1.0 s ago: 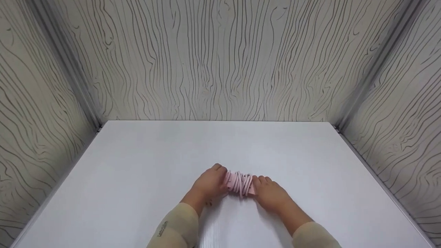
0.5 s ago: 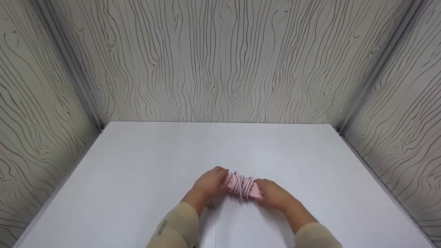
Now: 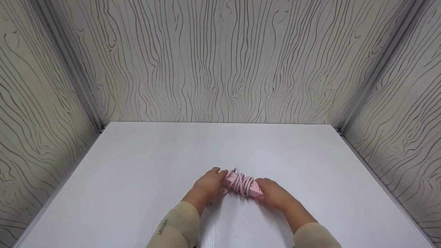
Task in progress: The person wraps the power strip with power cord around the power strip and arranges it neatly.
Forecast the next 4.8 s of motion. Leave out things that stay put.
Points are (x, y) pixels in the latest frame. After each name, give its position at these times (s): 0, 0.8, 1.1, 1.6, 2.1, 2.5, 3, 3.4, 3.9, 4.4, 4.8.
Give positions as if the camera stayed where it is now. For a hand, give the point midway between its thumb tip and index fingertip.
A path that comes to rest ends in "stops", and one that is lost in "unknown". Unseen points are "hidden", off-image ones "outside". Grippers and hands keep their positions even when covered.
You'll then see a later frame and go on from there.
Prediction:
left hand: (232, 186) (232, 183) (233, 185) (233, 186) (231, 183) (232, 190) (226, 190) (223, 187) (219, 187) (215, 191) (226, 183)

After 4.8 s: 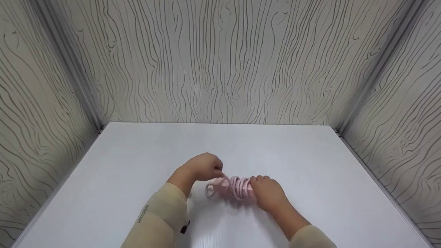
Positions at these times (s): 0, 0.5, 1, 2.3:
pink power strip with cord: (239, 187) (238, 194) (235, 173) hidden
left hand: (225, 183) (239, 179) (246, 191) unknown
right hand: (262, 194) (259, 190) (257, 175) unknown

